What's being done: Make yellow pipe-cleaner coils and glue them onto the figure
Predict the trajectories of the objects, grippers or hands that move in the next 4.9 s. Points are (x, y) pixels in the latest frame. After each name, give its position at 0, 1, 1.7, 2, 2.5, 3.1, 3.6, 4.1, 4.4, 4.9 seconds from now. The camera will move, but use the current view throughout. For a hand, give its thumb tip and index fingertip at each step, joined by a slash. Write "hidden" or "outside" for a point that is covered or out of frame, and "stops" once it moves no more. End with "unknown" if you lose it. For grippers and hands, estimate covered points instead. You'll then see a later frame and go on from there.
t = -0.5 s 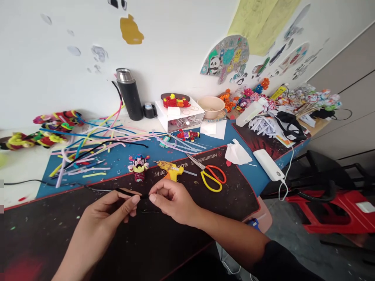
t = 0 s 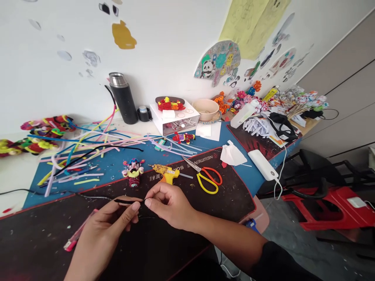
black pipe cleaner: (132, 202) (135, 203) (132, 200) (133, 204) (132, 205) (133, 201) (134, 196) (131, 202) (134, 203) (142, 202)
right hand: (137, 206)/(147, 202) (136, 213)/(147, 211) (137, 206)/(147, 200) (139, 204)/(148, 201) (137, 206)/(147, 202) (137, 207)/(148, 205) (138, 209)/(148, 204) (136, 207)/(146, 200) (136, 210)/(148, 206) (138, 210)/(149, 207)

